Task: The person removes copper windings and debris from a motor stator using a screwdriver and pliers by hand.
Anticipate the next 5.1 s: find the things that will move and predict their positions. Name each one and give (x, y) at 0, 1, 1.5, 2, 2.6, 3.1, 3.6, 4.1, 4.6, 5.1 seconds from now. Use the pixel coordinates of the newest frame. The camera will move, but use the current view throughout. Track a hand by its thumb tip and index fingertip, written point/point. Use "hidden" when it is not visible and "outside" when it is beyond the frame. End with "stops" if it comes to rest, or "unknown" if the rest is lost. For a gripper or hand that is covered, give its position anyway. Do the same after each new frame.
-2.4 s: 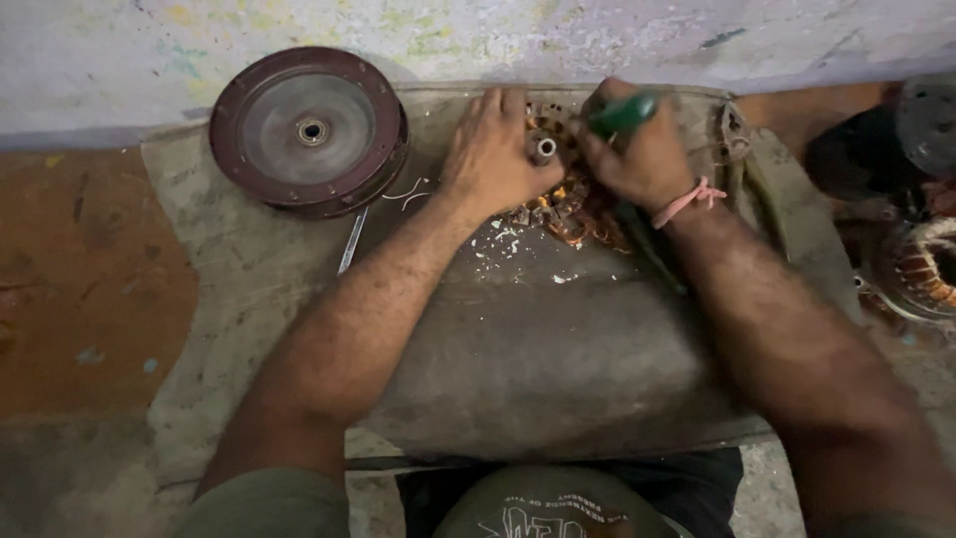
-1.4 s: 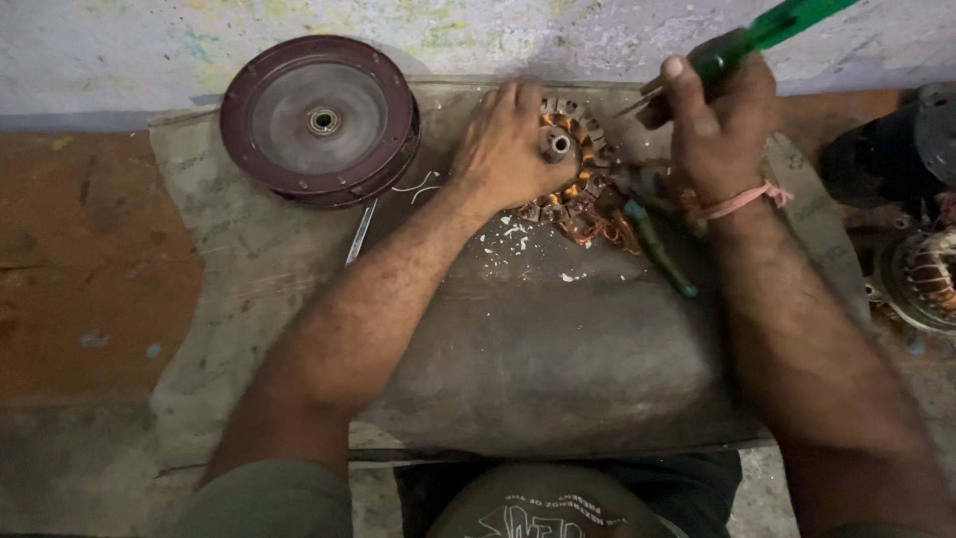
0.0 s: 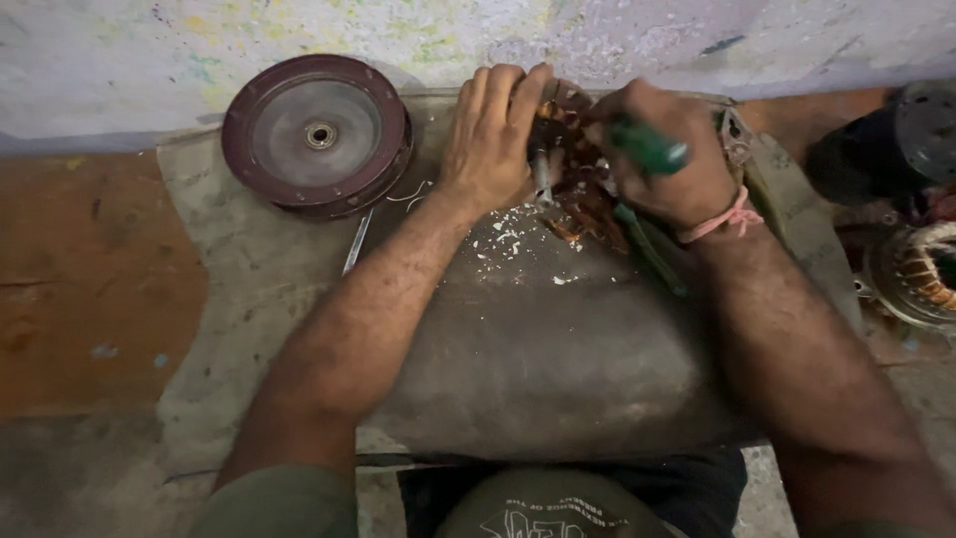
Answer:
green-handled screwdriver: (633, 140) (704, 98) (655, 112) (785, 74) (700, 101) (706, 103) (647, 116) (759, 79) (700, 94) (717, 82)
left hand: (540, 144)/(540, 68) (555, 140)/(541, 67) (553, 130)/(540, 62) (557, 134)/(541, 61) (543, 131)/(527, 58) (541, 131)/(527, 60) (547, 134)/(538, 61) (553, 137)/(544, 61) (550, 138)/(544, 68) (558, 136)/(551, 66)
right hand: (617, 134)/(606, 123) (649, 95)/(659, 94) (606, 93)/(615, 100) (687, 94)/(694, 87) (638, 89)/(658, 91) (651, 85)/(660, 92) (598, 103)/(615, 112) (680, 75)/(690, 74) (639, 92)/(651, 99) (656, 94)/(666, 92)

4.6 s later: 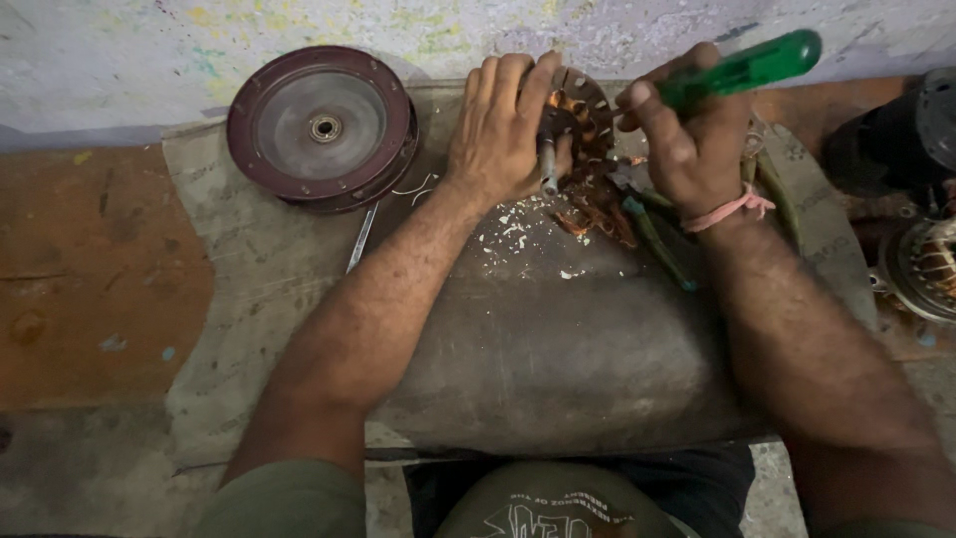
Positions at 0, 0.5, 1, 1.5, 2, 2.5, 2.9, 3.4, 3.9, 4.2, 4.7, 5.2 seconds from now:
motor stator with copper windings: (560, 124) (562, 125) (568, 128) (555, 124) (572, 155) (552, 149) (559, 149) (553, 143) stops
green-handled screwdriver: (705, 84) (720, 70) (620, 138) (685, 93) (739, 160) stops
left hand: (553, 131)/(547, 59) (561, 129)/(554, 58) (565, 130)/(560, 57) (561, 123)/(540, 52) (564, 136)/(567, 79) (536, 119)/(551, 125) (502, 77)/(483, 84) (541, 106)/(568, 48) (549, 94)/(566, 56) (549, 90)/(562, 55) (545, 90)/(555, 57) (557, 92)/(579, 69)
right hand: (643, 82)/(656, 89) (661, 84)/(671, 82) (593, 119)/(613, 122) (699, 112)/(704, 97) (648, 109)/(651, 62) (610, 123)/(598, 109) (613, 125)/(602, 119) (610, 113)/(609, 96) (597, 129)/(593, 95) (616, 95)/(610, 91) (582, 117)/(605, 105) (584, 111)/(604, 125)

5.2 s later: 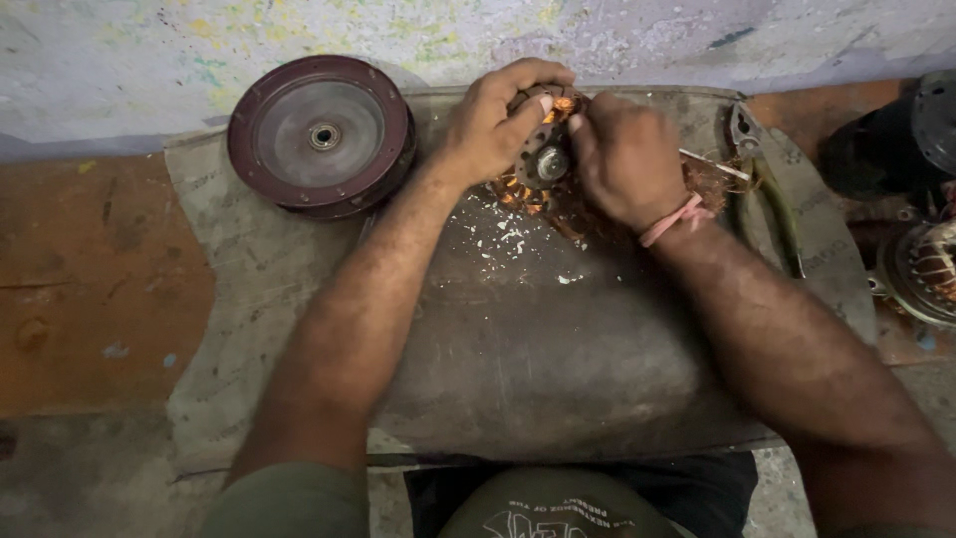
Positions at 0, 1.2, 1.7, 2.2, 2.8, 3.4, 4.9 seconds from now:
motor stator with copper windings: (541, 149) (545, 150) (544, 147) (547, 150) (554, 145) (565, 132) (574, 152)
left hand: (548, 100)/(570, 78) (549, 100)/(565, 80) (545, 102)/(560, 79) (544, 104)/(557, 74) (555, 86)/(561, 70) (576, 149)/(561, 95) (572, 120)/(570, 107)
right hand: (575, 118)/(596, 132) (579, 135)/(591, 136) (661, 95)/(660, 84) (655, 102)/(678, 98) (603, 114)/(597, 78) (612, 137)/(597, 111) (603, 113)/(603, 73)

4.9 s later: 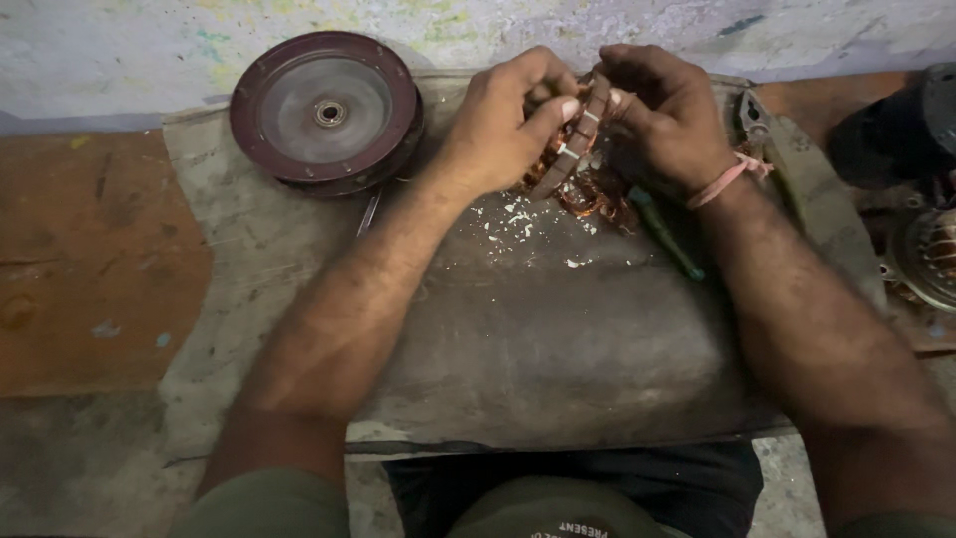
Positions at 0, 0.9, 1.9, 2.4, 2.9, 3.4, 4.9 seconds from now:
motor stator with copper windings: (574, 138) (578, 132) (578, 117) (549, 104) (551, 104) (552, 97) (561, 122)
green-handled screwdriver: (681, 120) (681, 120) (681, 120) (681, 120) (696, 21) hidden (646, 1)
left hand: (573, 104)/(571, 91) (563, 115)/(557, 111) (587, 124)/(566, 89) (547, 80)/(537, 25) (583, 125)/(566, 63) (576, 114)/(555, 67) (585, 139)/(574, 104)
right hand: (604, 97)/(604, 58) (556, 196)/(571, 63) (554, 178)/(584, 38) (694, 119)/(692, 108) (727, 55)/(733, 54) (730, 29)/(705, 42) (623, 66)/(648, 59)

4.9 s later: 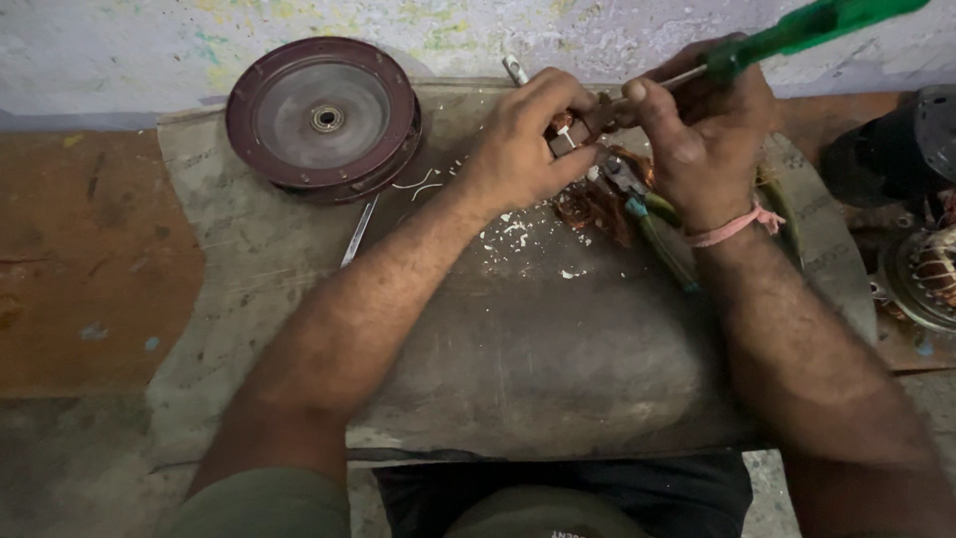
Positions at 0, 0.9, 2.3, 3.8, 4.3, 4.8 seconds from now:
motor stator with copper windings: (574, 130) (579, 118) (584, 129) (579, 129) (575, 118) (561, 108)
green-handled screwdriver: (744, 52) (775, 61) (830, 27) (824, 37) (816, 91) (853, 69)
left hand: (596, 149)/(587, 114) (593, 140)/(597, 91) (601, 154)/(597, 100) (594, 151)/(602, 99) (590, 138)/(602, 87) (584, 131)/(585, 78)
right hand: (642, 78)/(667, 72) (646, 86)/(651, 87) (671, 73)/(678, 77) (639, 86)/(649, 88) (635, 111)/(653, 113) (637, 93)/(656, 90)

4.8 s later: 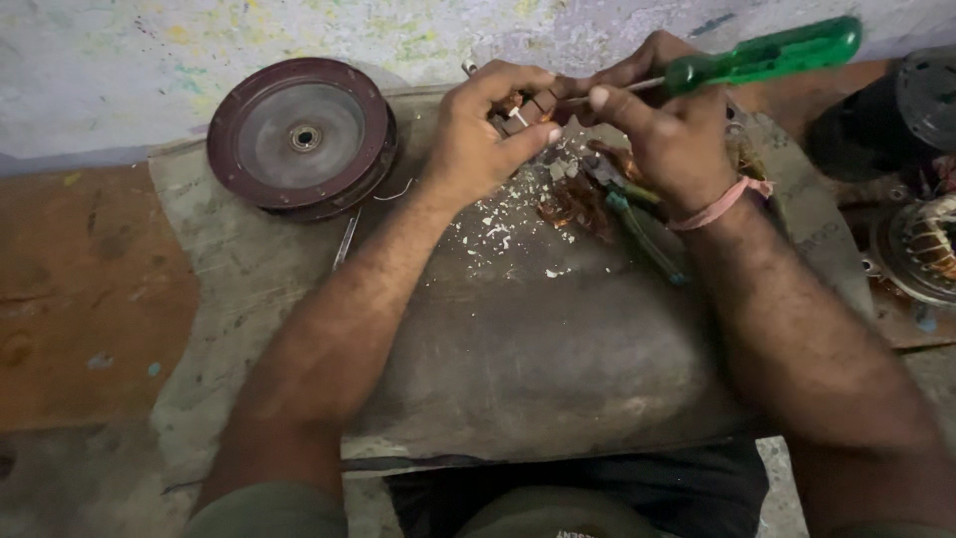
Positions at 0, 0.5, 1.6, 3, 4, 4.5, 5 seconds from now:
motor stator with copper windings: (526, 114) (527, 114) (544, 116) (550, 111) (549, 118) (557, 125) (551, 126)
green-handled screwdriver: (699, 73) (702, 77) (709, 110) (730, 86) (692, 109) (669, 126) (666, 141)
left hand: (551, 134)/(546, 82) (555, 134)/(550, 83) (564, 130)/(536, 71) (567, 129)/(539, 90) (568, 132)/(538, 94) (573, 140)/(553, 102) (573, 134)/(563, 99)
right hand: (595, 93)/(612, 89) (601, 100)/(613, 94) (606, 84)/(626, 85) (620, 82)/(639, 84) (599, 98)/(615, 101) (582, 99)/(605, 104) (585, 122)/(605, 118)

